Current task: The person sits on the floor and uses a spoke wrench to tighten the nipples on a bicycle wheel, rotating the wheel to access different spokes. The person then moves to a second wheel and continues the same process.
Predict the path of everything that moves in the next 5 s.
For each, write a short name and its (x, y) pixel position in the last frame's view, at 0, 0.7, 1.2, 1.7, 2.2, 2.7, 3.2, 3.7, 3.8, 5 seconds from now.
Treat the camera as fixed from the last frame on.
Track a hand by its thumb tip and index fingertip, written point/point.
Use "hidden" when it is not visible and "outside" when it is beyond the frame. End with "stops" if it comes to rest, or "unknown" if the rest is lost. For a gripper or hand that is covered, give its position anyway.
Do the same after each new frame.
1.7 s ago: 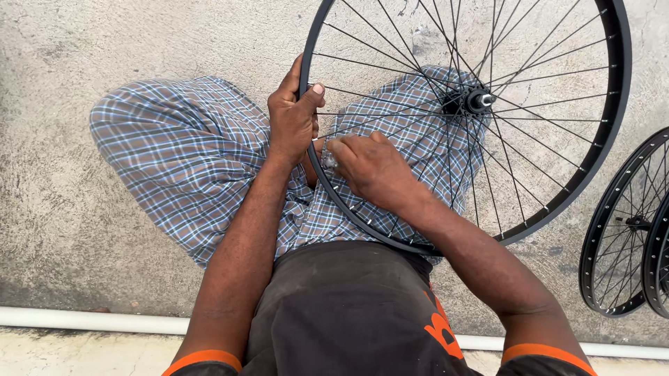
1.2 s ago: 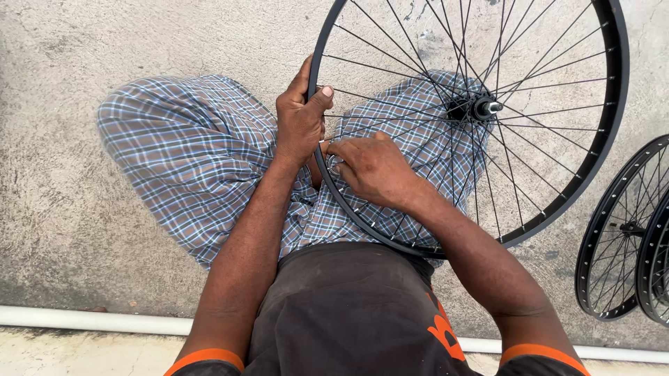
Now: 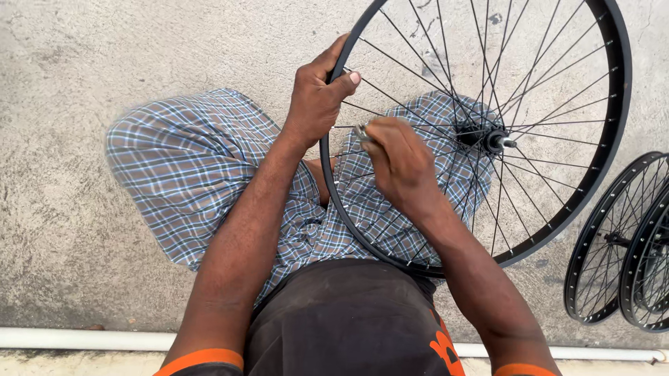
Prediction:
black spoked bicycle wheel: (481, 137) (481, 134) (482, 137) (481, 132) (514, 116) (488, 115) (485, 115) (485, 116) (495, 123) (499, 136)
round metal spoke wrench: (362, 134) (353, 176) (347, 183) (359, 146) (361, 142) (354, 153) (353, 152) (353, 155) (357, 157) (366, 136)
left hand: (358, 79)/(351, 35) (362, 80)/(352, 39) (360, 81)/(351, 39) (354, 78)/(340, 40) (380, 52)/outside (365, 66)/(359, 24) (364, 66)/(356, 23) (362, 68)/(355, 19) (368, 74)/(365, 23) (386, 54)/(376, 12)
right hand: (365, 143)/(366, 133) (350, 187)/(350, 167) (351, 185)/(346, 162) (355, 168)/(361, 158) (363, 148)/(365, 139) (355, 153)/(357, 139) (353, 169)/(354, 143) (353, 169)/(353, 140) (357, 181)/(357, 150) (365, 140)/(369, 130)

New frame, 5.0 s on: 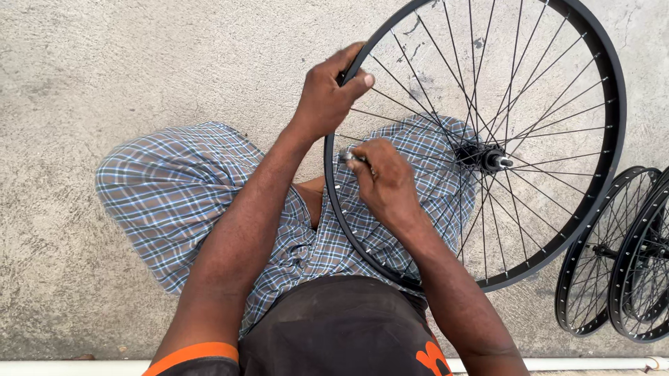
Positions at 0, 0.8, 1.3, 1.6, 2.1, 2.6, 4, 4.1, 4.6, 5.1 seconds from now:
round metal spoke wrench: (351, 158) (344, 180) (333, 188) (339, 188) (343, 185) (349, 185) (349, 188) (350, 188) (354, 190) (357, 184)
left hand: (369, 79)/(359, 39) (355, 103)/(346, 67) (351, 106)/(341, 72) (351, 107)/(340, 74) (354, 107)/(343, 72) (361, 105)/(351, 69) (367, 104)/(356, 63) (367, 103)/(357, 62) (369, 105)/(358, 65) (365, 95)/(353, 62)
right hand: (351, 162)/(354, 152) (349, 182)/(348, 174) (341, 196)/(344, 182) (339, 200)/(336, 171) (339, 189)/(338, 172) (348, 190)/(343, 174) (353, 197)/(349, 176) (353, 203)/(347, 172) (349, 201)/(351, 174) (358, 194)/(361, 184)

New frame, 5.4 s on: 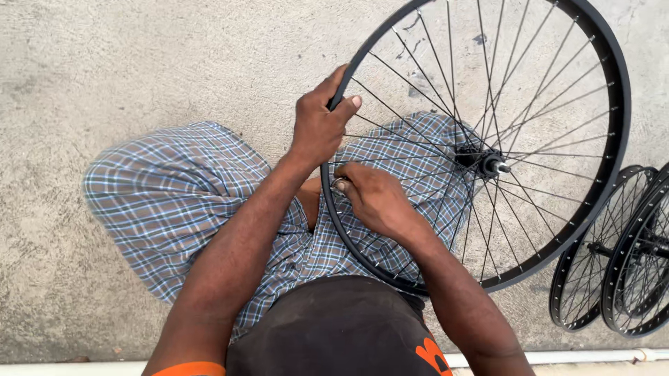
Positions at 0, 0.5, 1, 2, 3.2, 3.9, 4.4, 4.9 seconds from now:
round metal spoke wrench: (341, 184) (338, 191) (338, 190) (353, 196) (356, 186) (341, 178) (337, 175) (339, 180)
left hand: (357, 98)/(347, 60) (358, 99)/(346, 64) (358, 99)/(347, 64) (367, 100)/(355, 60) (369, 78)/(356, 41) (356, 104)/(343, 70) stops
right hand: (342, 184)/(340, 178) (344, 198)/(340, 181) (346, 191)/(344, 178) (349, 201)/(354, 189) (360, 197)/(361, 187) (341, 192)/(343, 168) (342, 173)/(337, 165) (343, 184)/(340, 164)

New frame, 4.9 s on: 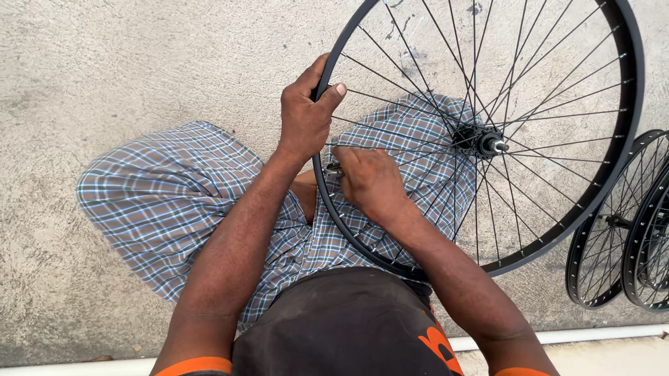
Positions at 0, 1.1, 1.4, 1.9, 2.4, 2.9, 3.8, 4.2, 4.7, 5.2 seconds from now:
round metal spoke wrench: (334, 169) (335, 170) (345, 157) (343, 161) (348, 166) (356, 165) (336, 176) (349, 181) stops
left hand: (344, 87)/(330, 53) (343, 86)/(331, 52) (345, 83)/(333, 50) (350, 83)/(339, 48) (352, 85)/(340, 50) (355, 80)/(343, 45) (354, 95)/(339, 47) (363, 98)/(348, 51) stops
right hand: (339, 173)/(335, 153) (334, 181)/(337, 163) (339, 173)/(347, 162) (340, 173)/(350, 162) (340, 169)/(349, 163) (349, 167)/(353, 159) (341, 180)/(335, 167) (359, 186)/(354, 171) (347, 184)/(345, 170) (352, 185)/(348, 172)

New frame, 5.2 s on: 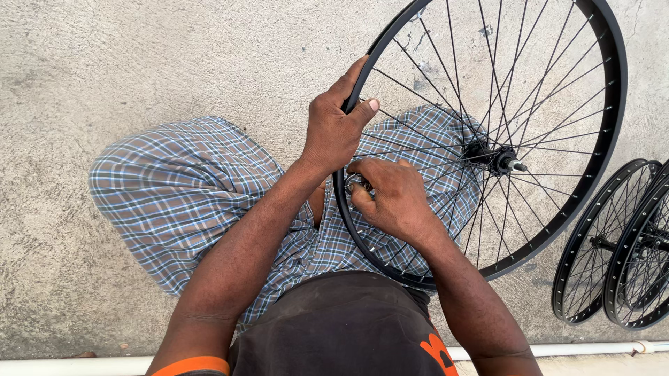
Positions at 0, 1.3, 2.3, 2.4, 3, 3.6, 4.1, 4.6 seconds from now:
round metal spoke wrench: (360, 183) (352, 167) (350, 185) (347, 185) (343, 183) (362, 181) (363, 189) (364, 187)
left hand: (375, 105)/(363, 59) (372, 81)/(366, 35) (365, 96)/(356, 60) (363, 95)/(354, 58) (359, 94)/(348, 59) (363, 95)/(352, 58) (371, 96)/(360, 58) (374, 99)/(362, 58)
right hand: (360, 189)/(355, 176) (351, 179)/(354, 165) (352, 190)/(352, 171) (351, 190)/(346, 167) (351, 191)/(344, 165) (359, 194)/(363, 176) stops

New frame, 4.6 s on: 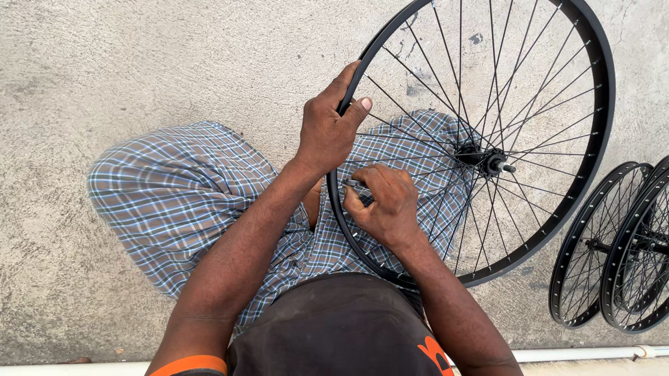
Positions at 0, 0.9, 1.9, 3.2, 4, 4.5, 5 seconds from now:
round metal spoke wrench: (359, 190) (348, 187) (346, 176) (340, 180) (334, 184) (361, 175) (347, 184)
left hand: (367, 104)/(354, 65) (362, 106)/(351, 63) (366, 87)/(358, 43) (354, 104)/(342, 68) (354, 102)/(343, 66) (358, 101)/(346, 68) (365, 100)/(355, 65)
right hand: (351, 191)/(356, 181) (350, 204)/(351, 192) (347, 191)/(351, 182) (343, 198)/(347, 176) (338, 195)/(338, 173) (364, 183)/(362, 173) (357, 191)/(350, 182)

